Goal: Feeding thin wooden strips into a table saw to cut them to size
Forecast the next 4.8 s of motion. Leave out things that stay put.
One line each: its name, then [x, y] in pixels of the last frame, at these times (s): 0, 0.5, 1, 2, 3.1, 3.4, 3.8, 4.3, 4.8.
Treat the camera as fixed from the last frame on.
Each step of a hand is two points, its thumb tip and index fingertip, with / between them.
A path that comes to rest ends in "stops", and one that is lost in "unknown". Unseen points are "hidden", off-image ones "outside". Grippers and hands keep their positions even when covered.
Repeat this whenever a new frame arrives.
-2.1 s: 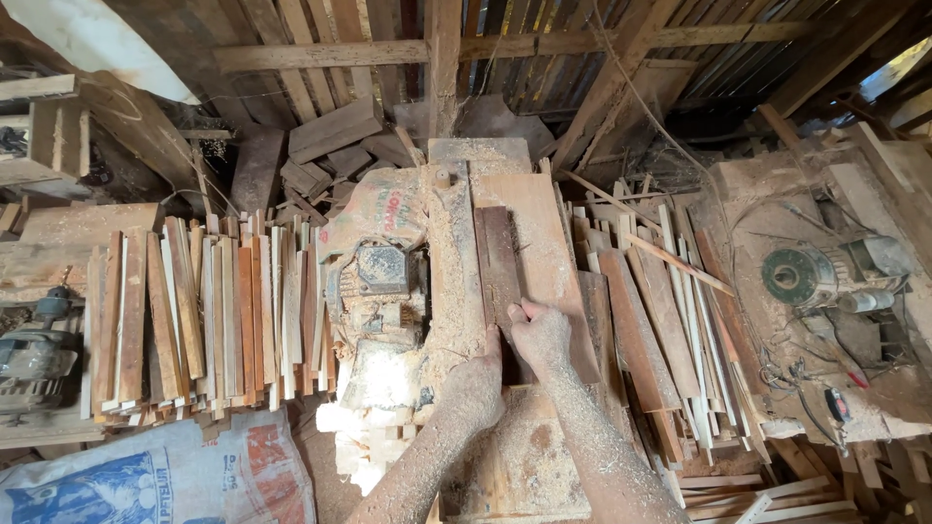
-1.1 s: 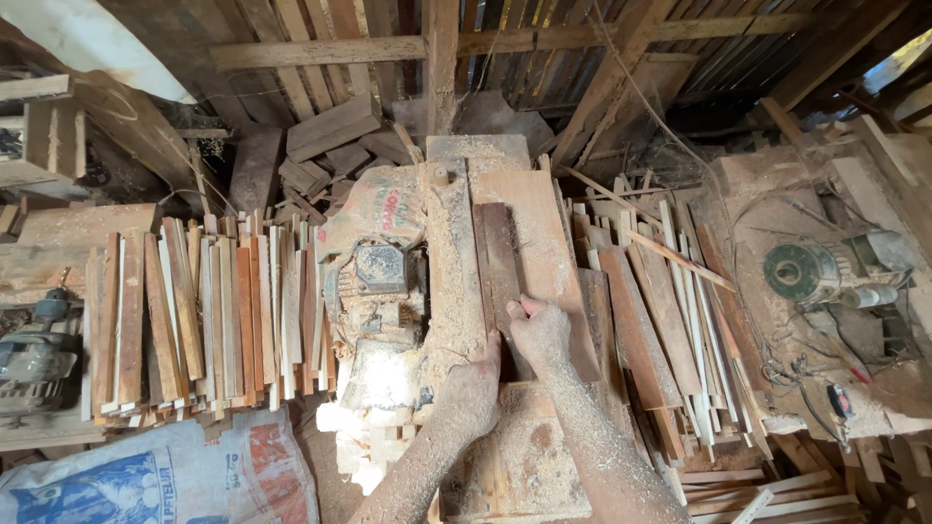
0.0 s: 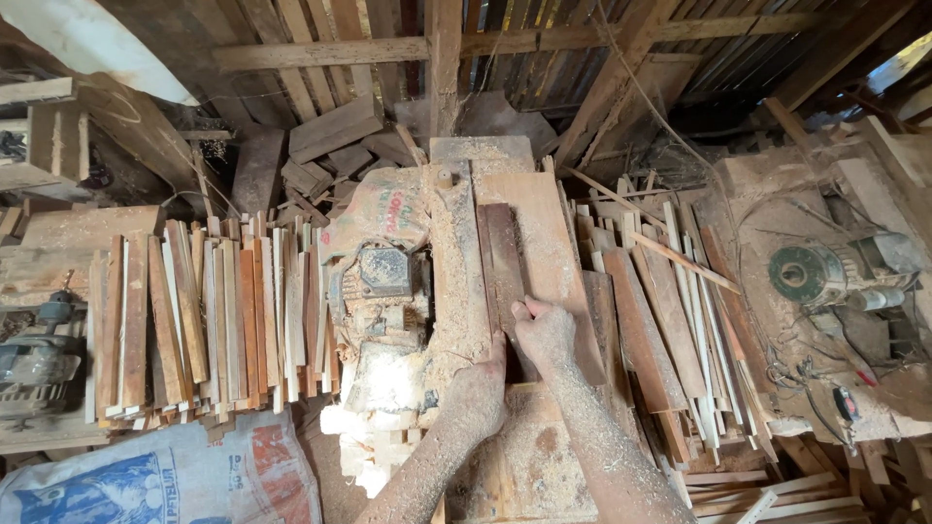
dark wooden strip with yellow cut side: [491, 291] [491, 290] [490, 288] [493, 323] [519, 456] [538, 451] [621, 377] [621, 354] [629, 360]
brown wooden strip with yellow cut side: [508, 288] [508, 287] [508, 285] [513, 322] [580, 458] [600, 452] [685, 405] [675, 360] [650, 337]
left hand: [494, 400]/[497, 333] [496, 393]/[497, 331] [501, 395]/[495, 330] [498, 443]/[500, 383] outside outside [678, 439]/[646, 420] [651, 415]/[622, 391] [658, 406]/[621, 377]
right hand: [517, 304]/[525, 299] [516, 302]/[524, 297] [514, 296]/[521, 293] [522, 343]/[525, 334] [596, 493]/[566, 488] [599, 494]/[586, 487] [687, 439]/[689, 432] [659, 411]/[658, 395] [672, 373]/[691, 371]

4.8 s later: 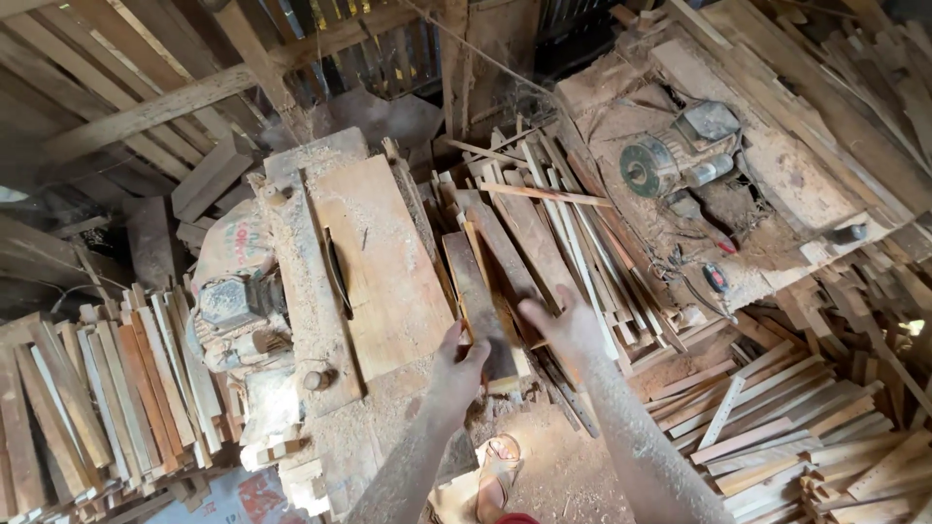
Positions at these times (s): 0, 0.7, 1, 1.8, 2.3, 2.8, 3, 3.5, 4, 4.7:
dark wooden strip with yellow cut side: [476, 303] [470, 269] [467, 290] stops
wooden plank with white edge: [540, 247] [552, 238] [531, 302] [404, 422] [385, 407] [379, 375] [379, 362] [368, 341] [362, 322] [355, 300]
left hand: [482, 338]/[460, 322] [513, 336]/[500, 304] [512, 334]/[534, 277] [397, 482]/[391, 447] [412, 515]/[365, 459] [389, 511]/[376, 432] [394, 493]/[376, 419] [380, 465]/[363, 395] [375, 429]/[362, 376] [376, 405]/[357, 357]
right hand: [522, 301]/[555, 292] [566, 266]/[572, 278] [574, 292]/[536, 322] [387, 421]/[415, 406] [349, 432]/[381, 394] [342, 399]/[375, 377] [345, 387]/[385, 371] [323, 363]/[365, 337] [329, 339]/[361, 339] [323, 352]/[360, 329]

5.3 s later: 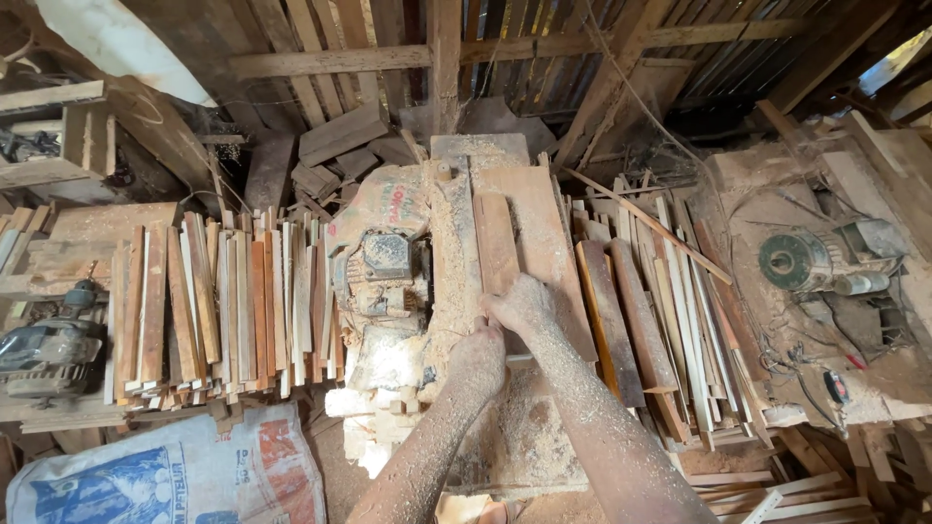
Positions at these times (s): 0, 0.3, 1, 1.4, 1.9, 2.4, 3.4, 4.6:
wooden plank with white edge: [501, 271] [501, 267] [542, 434] [536, 424] [520, 405] [516, 377] [508, 330] [502, 277]
left hand: [491, 359]/[494, 327] [494, 351]/[494, 322] [521, 458]/[536, 507] [536, 492]/[519, 459] outside/[502, 439] [503, 483]/[504, 418] [489, 428]/[499, 369] [483, 372]/[484, 354]
right hand: [481, 307]/[503, 298] [480, 305]/[502, 293] [559, 407]/[549, 364] [532, 388]/[558, 369] [494, 396]/[520, 387] [491, 369]/[518, 365] [485, 321]/[517, 329] [496, 289]/[509, 280]

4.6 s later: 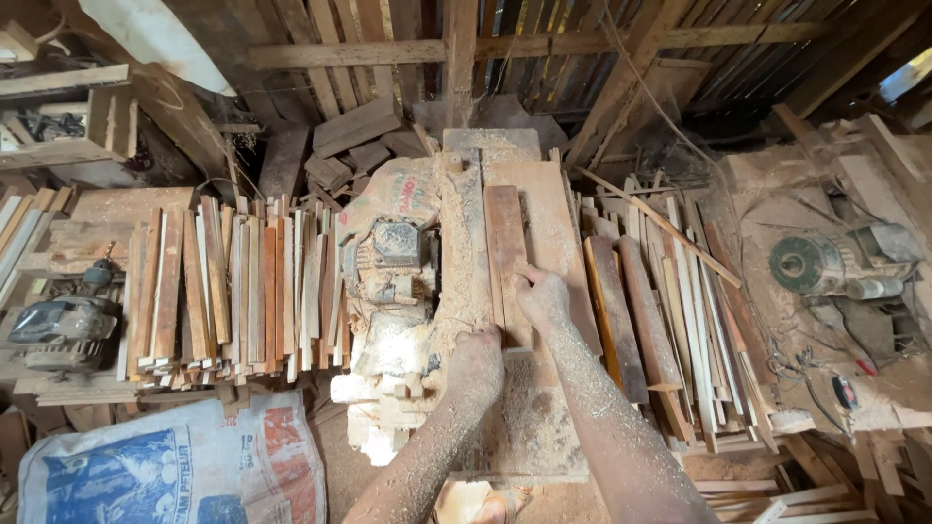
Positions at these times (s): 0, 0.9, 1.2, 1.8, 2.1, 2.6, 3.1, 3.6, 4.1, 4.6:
wooden plank with white edge: [510, 265] [533, 395] [550, 406] [657, 352] [668, 347] [606, 428] [570, 463] [531, 410] [517, 381] [514, 360]
narrow reddish-brown wooden strip: [492, 268] [511, 392] [512, 396] [611, 319] [599, 306] [604, 313] stops
left hand: [488, 359]/[489, 341] [542, 476]/[531, 503] [545, 486]/[534, 503] [658, 390]/[631, 404] [636, 372]/[618, 383] [630, 372]/[609, 348] [571, 405]/[566, 381] [527, 470]/[532, 456] [529, 463]/[501, 414] [512, 493]/[507, 398]
right hand: [504, 276]/[517, 267] [519, 438]/[534, 436] [538, 440]/[553, 441] [668, 367]/[666, 370] [675, 360]/[661, 380] [644, 396]/[632, 386] [576, 405]/[561, 371] [506, 399]/[528, 410] [495, 368]/[524, 384] [494, 346]/[522, 365]

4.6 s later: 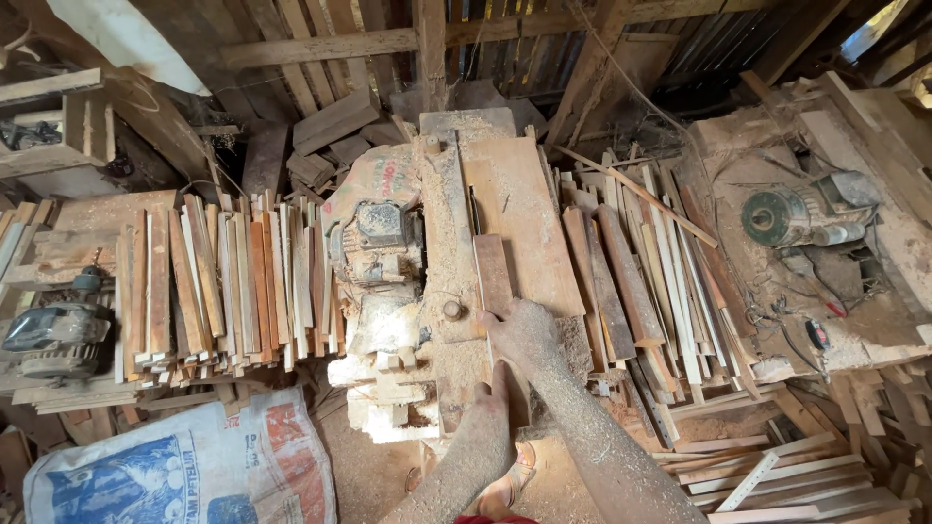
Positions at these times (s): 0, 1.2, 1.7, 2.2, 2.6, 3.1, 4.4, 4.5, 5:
wooden plank with white edge: [501, 325] [489, 260] [489, 247] [485, 232] [483, 218] [481, 207] [474, 171] [473, 168] [480, 191]
left hand: [507, 450]/[497, 362] [487, 370]/[488, 310] [492, 345]/[485, 289] [480, 322]/[482, 304] [475, 308]/[480, 284] [474, 295]/[476, 268] [470, 248]/[474, 226] [468, 243]/[472, 221] [486, 270]/[480, 262]
right hand: [480, 312]/[509, 329] [472, 255]/[496, 272] [500, 285]/[507, 283] [494, 265]/[499, 262] [492, 253]/[497, 251] [492, 240]/[498, 238] [487, 205]/[493, 203] [487, 201]/[492, 199] [487, 226]/[492, 224]

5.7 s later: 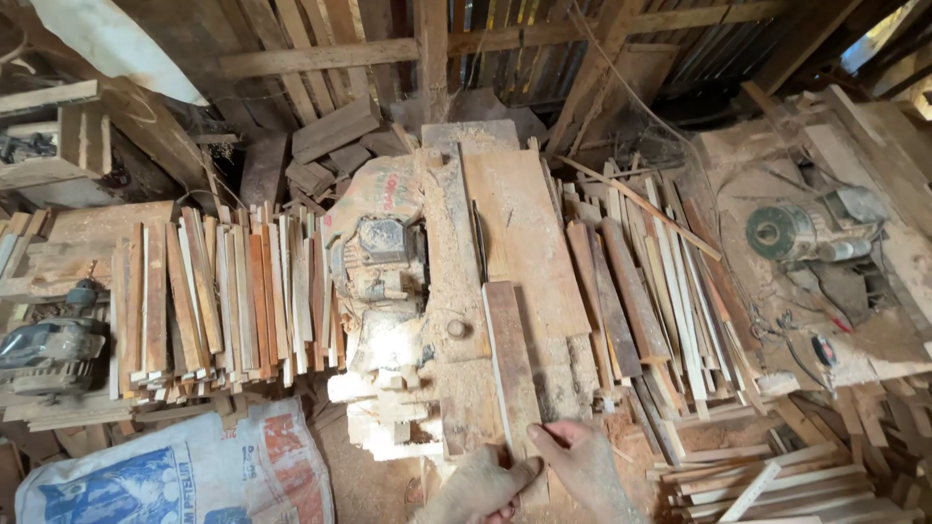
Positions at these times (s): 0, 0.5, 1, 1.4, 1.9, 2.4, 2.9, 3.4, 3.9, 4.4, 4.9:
wooden plank with white edge: [514, 383] [537, 418] [570, 336] [518, 394] [510, 363] [504, 323] [493, 262] [487, 220] [483, 198] [497, 296] [570, 333]
left hand: [540, 459]/[519, 480] [571, 501]/[567, 498] [535, 394]/[515, 408] [525, 443]/[515, 438] [533, 495]/[504, 410] [499, 437]/[499, 364] [484, 355]/[491, 321] [477, 304]/[483, 275] [477, 270]/[476, 241] [512, 387]/[510, 381] [581, 424]/[585, 436]
right hand: [530, 431]/[537, 446] [536, 447]/[562, 471] [548, 371]/[547, 356] [520, 368]/[520, 358] [513, 337]/[515, 327] [507, 310]/[514, 314] [497, 289]/[504, 285] [492, 243]/[499, 240] [490, 217]/[495, 216] [512, 336]/[509, 340] [571, 369]/[586, 351]

